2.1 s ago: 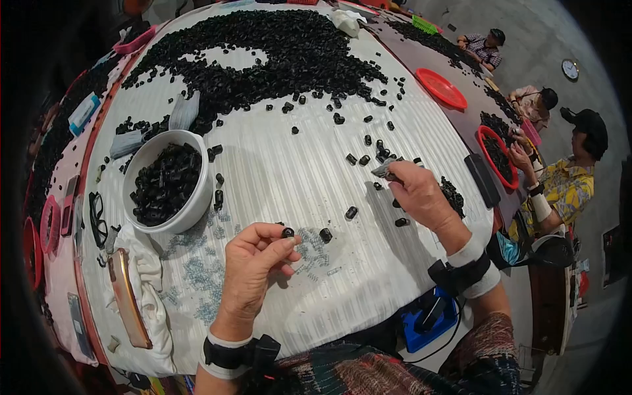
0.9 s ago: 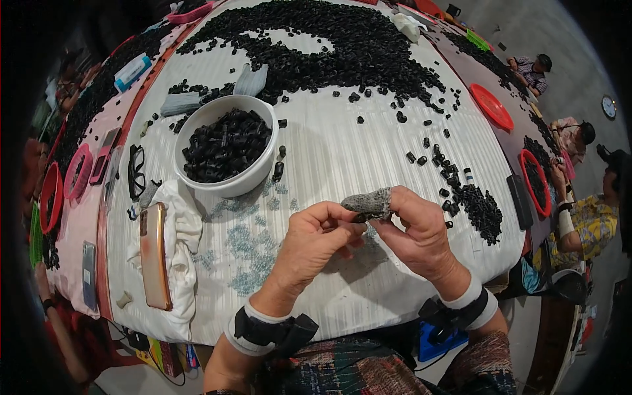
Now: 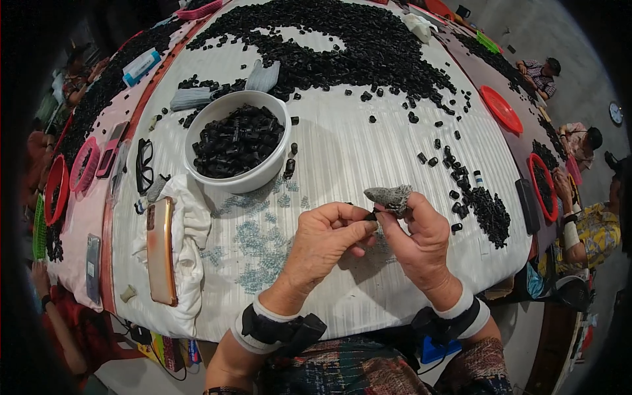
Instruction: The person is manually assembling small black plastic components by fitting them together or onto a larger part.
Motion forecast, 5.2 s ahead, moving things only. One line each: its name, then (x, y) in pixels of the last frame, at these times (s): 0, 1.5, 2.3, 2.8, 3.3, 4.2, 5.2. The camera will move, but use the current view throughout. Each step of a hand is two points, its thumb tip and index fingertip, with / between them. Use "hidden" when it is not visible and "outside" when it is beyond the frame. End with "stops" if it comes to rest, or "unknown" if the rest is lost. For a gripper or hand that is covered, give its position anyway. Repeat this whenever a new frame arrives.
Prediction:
small black plastic cap: (370, 216) (363, 218) (370, 214) (371, 219) (368, 226) (376, 226) (383, 224)
left hand: (368, 222)/(368, 217) (358, 220)/(362, 217) (364, 219)/(367, 219) (361, 223)/(364, 223) (365, 226)/(366, 230) (368, 228)/(370, 231) (373, 217)/(379, 218)
right hand: (383, 215)/(383, 196) (378, 232)/(379, 213) (371, 231)/(382, 216) (370, 234)/(383, 226) (370, 237)/(381, 232) (374, 238)/(390, 229) (394, 212)/(388, 197)

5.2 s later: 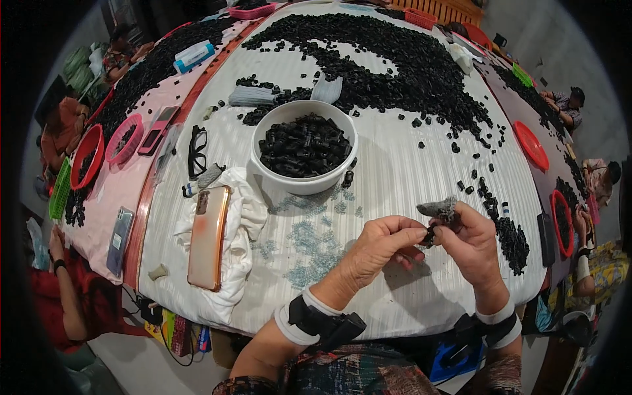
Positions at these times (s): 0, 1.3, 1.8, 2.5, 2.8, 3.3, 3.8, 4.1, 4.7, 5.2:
left hand: (420, 231)/(423, 233) (435, 278)/(432, 292) (359, 186)/(374, 209) (372, 193)/(382, 211) (375, 195)/(384, 211) (378, 196)/(386, 212) (384, 195)/(388, 212) (382, 196)/(387, 212) (378, 198)/(383, 214) (380, 201)/(384, 216)
right hand: (439, 228)/(435, 215) (407, 212)/(398, 203) (453, 222)/(454, 215) (435, 248)/(430, 232) (451, 243)/(450, 229) (426, 240)/(417, 225) (429, 237)/(424, 224) (426, 233)/(424, 219) (463, 216)/(461, 201) (455, 236)/(449, 221)

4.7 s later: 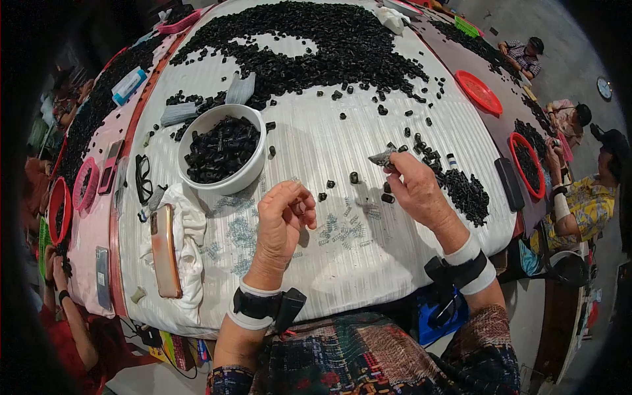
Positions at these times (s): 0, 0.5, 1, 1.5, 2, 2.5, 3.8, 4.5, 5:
small black plastic cap: (322, 197) (322, 197) (321, 195) (319, 193) (294, 178) (284, 177) (329, 195) (327, 195) (317, 182)
left hand: (292, 183)/(303, 196) (294, 185)/(304, 198) (315, 194)/(319, 200) (307, 189)/(314, 190) (280, 176)/(284, 172) (270, 175)/(275, 171) (322, 199)/(325, 191) (326, 198)/(329, 192) (318, 189)/(319, 183)
right hand: (396, 178)/(390, 164) (394, 200)/(383, 187) (387, 202)/(378, 184) (334, 197)/(321, 178) (340, 182)/(334, 173) (305, 199)/(291, 180) (345, 198)/(340, 188) (343, 194)/(337, 178) (356, 176)/(343, 155)

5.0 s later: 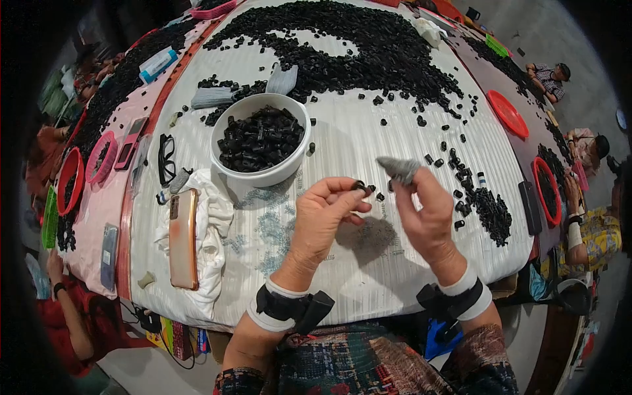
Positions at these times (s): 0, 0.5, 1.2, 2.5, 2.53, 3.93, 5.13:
small black plastic cap: (358, 185) (347, 178) (363, 193) (371, 201) (371, 201) (365, 197) (369, 208)
left hand: (360, 193)/(360, 187) (348, 185)/(346, 178) (360, 198)/(360, 192) (368, 208)/(368, 199) (368, 208)/(368, 199) (359, 202)/(364, 203) (365, 210)/(368, 212)
right hand: (400, 184)/(393, 161) (394, 192)/(389, 186) (392, 199)/(392, 181) (386, 200)/(390, 187) (386, 200)/(390, 187) (365, 222)/(376, 194) (373, 222)/(381, 214)

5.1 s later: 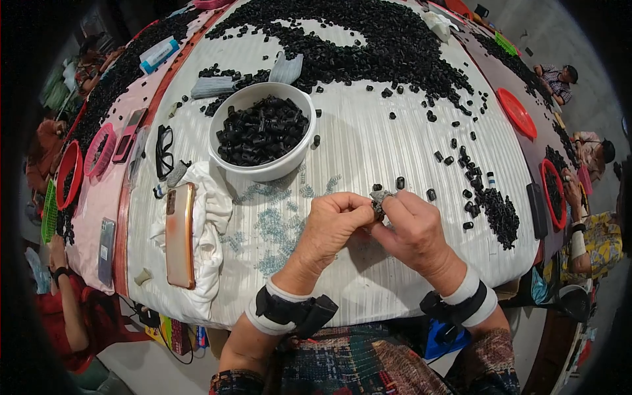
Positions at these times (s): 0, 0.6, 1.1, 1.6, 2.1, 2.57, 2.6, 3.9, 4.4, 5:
small black plastic cap: (377, 206) (387, 205) (393, 205) hidden hidden hidden hidden hidden hidden hidden
small black plastic cap: (317, 140) (317, 140) (317, 140) (317, 140) hidden hidden hidden (373, 191) (379, 199) (371, 191)
left hand: (372, 209)/(375, 211) (379, 211)/(383, 212) (377, 202)/(385, 204) (364, 188)/(372, 195) (325, 172)/(337, 188) (348, 172)/(355, 175) (349, 174)/(357, 176) (369, 196)/(371, 188) (376, 203)/(379, 189) (372, 195)/(373, 186)
right hand: (380, 221)/(389, 214) (389, 221)/(395, 203) (403, 205)/(400, 188) (311, 111)/(306, 81) (322, 143)/(323, 115) (359, 171)/(361, 154) (362, 172)/(364, 157) (409, 193)/(410, 177) (400, 192)/(401, 177) (398, 196)/(397, 174)

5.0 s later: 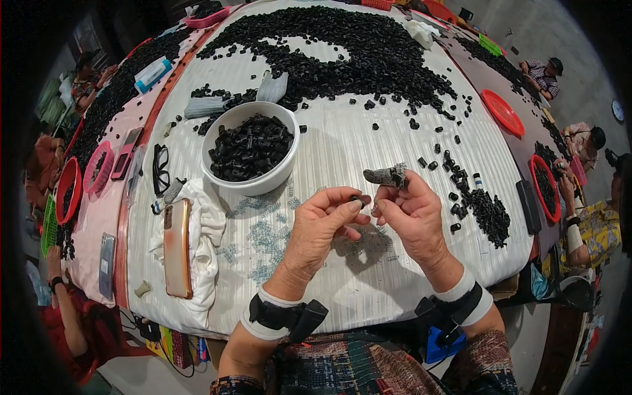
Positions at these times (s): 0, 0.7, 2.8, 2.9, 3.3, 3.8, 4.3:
small black plastic cap: (355, 199) (364, 206) (338, 187) (339, 187) (346, 192) (356, 201) (355, 204)
left hand: (355, 203)/(357, 194) (360, 212)/(359, 203) (341, 195)/(339, 188) (341, 195)/(339, 188) (349, 199)/(346, 192) (357, 207)/(354, 201) (358, 210)/(356, 204)
right hand: (380, 203)/(379, 181) (377, 198)/(379, 188) (365, 198)/(360, 189) (364, 199)/(358, 191) (365, 208)/(358, 197) (376, 194)/(380, 175) (366, 199)/(369, 186)

